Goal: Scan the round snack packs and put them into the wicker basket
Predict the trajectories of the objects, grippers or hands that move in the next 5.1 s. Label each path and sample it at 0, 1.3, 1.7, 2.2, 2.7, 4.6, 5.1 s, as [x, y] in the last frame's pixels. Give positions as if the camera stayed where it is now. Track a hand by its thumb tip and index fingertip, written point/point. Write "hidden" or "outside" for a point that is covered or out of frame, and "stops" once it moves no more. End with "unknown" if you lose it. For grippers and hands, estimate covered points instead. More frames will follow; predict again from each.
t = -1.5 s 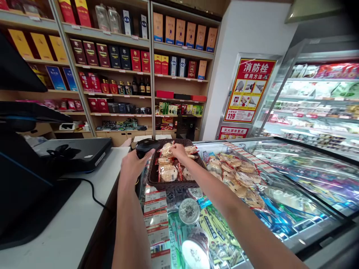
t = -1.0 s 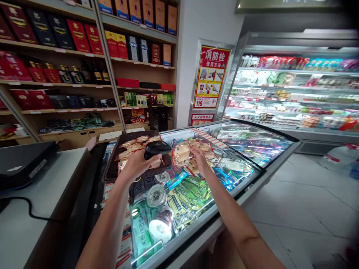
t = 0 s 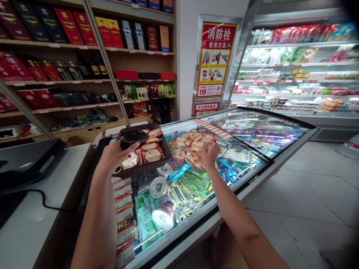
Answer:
black handheld barcode scanner: [132, 137] [145, 142] [168, 149] [169, 149] [166, 146] [89, 143] [101, 139]
round snack pack with red edges: hidden [178, 145] [184, 148] [184, 147] [186, 146] hidden hidden
left hand: [139, 145]/[129, 154] [149, 151]/[139, 158] [171, 157]/[160, 162] [172, 157]/[162, 161] [168, 155]/[160, 159] [97, 146]/[96, 158] [109, 145]/[106, 154]
right hand: [205, 145]/[207, 144] [186, 147]/[184, 142] [190, 150]/[186, 144] [189, 150]/[185, 144] [194, 148]/[190, 140] unknown

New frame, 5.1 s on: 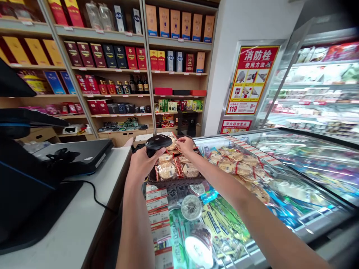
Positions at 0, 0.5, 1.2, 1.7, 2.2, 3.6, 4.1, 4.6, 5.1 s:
black handheld barcode scanner: [158, 143] [193, 149] [204, 155] [198, 150] [166, 144] [203, 155] [208, 160] [199, 153] [198, 153]
round snack pack with red edges: [171, 142] [208, 159] [216, 159] [246, 159] hidden hidden hidden hidden hidden
round snack pack with red edges: hidden hidden hidden hidden [193, 168] [218, 165] [219, 165] [253, 155] [245, 158]
left hand: [165, 149]/[158, 158] [198, 159]/[184, 166] [210, 164]/[195, 169] [201, 161]/[187, 167] [173, 152]/[161, 162] [206, 165]/[191, 169] [215, 172]/[200, 172] [203, 164]/[188, 169] [201, 166]/[186, 170]
right hand: [175, 141]/[178, 141] [220, 162]/[217, 164] [229, 159]/[226, 162] [247, 158]/[249, 160] [209, 156]/[210, 157] [230, 160]/[229, 165] [231, 159]/[231, 167] [266, 156]/[259, 159] [252, 160]/[248, 164]

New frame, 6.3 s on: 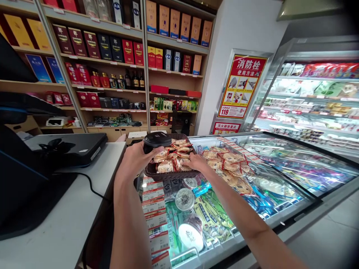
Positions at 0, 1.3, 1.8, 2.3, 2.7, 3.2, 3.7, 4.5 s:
black handheld barcode scanner: [157, 140] [199, 150] [209, 155] [208, 155] [202, 149] [195, 144] [166, 139] [162, 138]
round snack pack with red edges: [185, 164] [215, 159] [213, 158] [217, 156] [215, 164] [210, 179] [211, 187] [211, 187]
left hand: [164, 147]/[154, 155] [203, 158]/[189, 162] [215, 165]/[199, 164] [216, 165]/[200, 162] [208, 158]/[194, 159] [200, 153]/[185, 159] [174, 146]/[162, 152] [171, 146]/[162, 152]
right hand: [181, 163]/[190, 158] [215, 162]/[215, 156] [210, 163]/[213, 158] [216, 161]/[219, 156] [218, 169]/[218, 161] [217, 176]/[216, 173] [174, 161]/[177, 161] [169, 163]/[170, 161]

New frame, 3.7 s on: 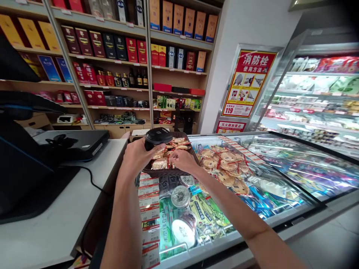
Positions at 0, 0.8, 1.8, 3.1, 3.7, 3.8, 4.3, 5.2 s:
black handheld barcode scanner: [158, 137] [154, 136] [202, 155] [158, 137] [152, 138] [153, 138] [175, 128] [184, 135]
round snack pack with red edges: [161, 164] [161, 162] [222, 157] [208, 168] hidden hidden hidden hidden
round snack pack with red edges: hidden hidden hidden hidden [180, 148] [182, 148] [188, 142] [200, 140]
left hand: [165, 144]/[155, 149] [161, 144]/[154, 149] [206, 164]/[193, 164] [165, 144]/[154, 151] [158, 144]/[149, 151] [158, 144]/[149, 152] [178, 135]/[168, 141] [187, 141]/[177, 146]
right hand: [170, 159]/[172, 159] [165, 161]/[166, 158] [226, 162]/[227, 169] [214, 172]/[217, 171] [183, 152]/[182, 150] [185, 148]/[186, 147] [197, 144]/[195, 141] [200, 136]/[204, 134]

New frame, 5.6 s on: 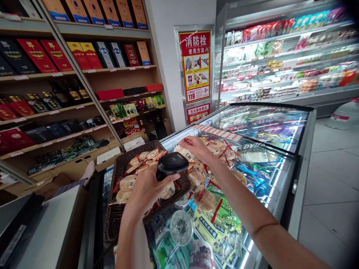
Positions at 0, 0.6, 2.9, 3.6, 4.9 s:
black handheld barcode scanner: [172, 164] [143, 163] [140, 159] [143, 159] [147, 163]
round snack pack with red edges: [184, 152] [193, 150] hidden hidden hidden
round snack pack with red edges: [167, 191] [167, 191] [183, 152] hidden hidden
round snack pack with red edges: hidden hidden [161, 180] [161, 182] [169, 156]
left hand: [178, 173]/[167, 180] [151, 171]/[139, 186] [148, 167]/[139, 171] [150, 168]/[141, 180] [154, 171]/[144, 184]
right hand: [178, 143]/[181, 145] [197, 147]/[196, 141] [178, 151]/[180, 150] [162, 189]/[165, 180] [174, 159]/[175, 146]

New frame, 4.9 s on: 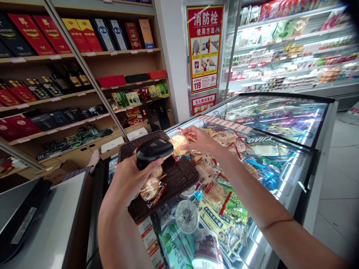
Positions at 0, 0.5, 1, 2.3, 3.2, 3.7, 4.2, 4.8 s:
black handheld barcode scanner: [154, 151] [145, 148] [145, 148] [146, 149] [145, 149] [143, 149] [145, 149] [141, 148]
round snack pack with red edges: [179, 143] [201, 138] hidden hidden hidden hidden hidden hidden
round snack pack with red edges: [164, 155] [164, 155] [160, 158] [172, 139] [205, 135] hidden hidden hidden
round snack pack with red edges: [150, 189] [150, 189] [150, 189] [150, 189] [150, 189] [150, 189] [149, 190] [165, 138]
left hand: [162, 159]/[151, 173] [153, 158]/[142, 171] [154, 157]/[143, 171] [154, 158]/[142, 172] [153, 157]/[142, 170] [152, 157]/[140, 170] [154, 157]/[142, 170] [151, 154]/[141, 166]
right hand: [181, 148]/[182, 135] [205, 137]/[205, 131] [170, 166]/[161, 153] [175, 144]/[177, 140] [210, 134]/[209, 127] [161, 182]/[162, 178] [160, 187]/[164, 189] [172, 147]/[178, 145]

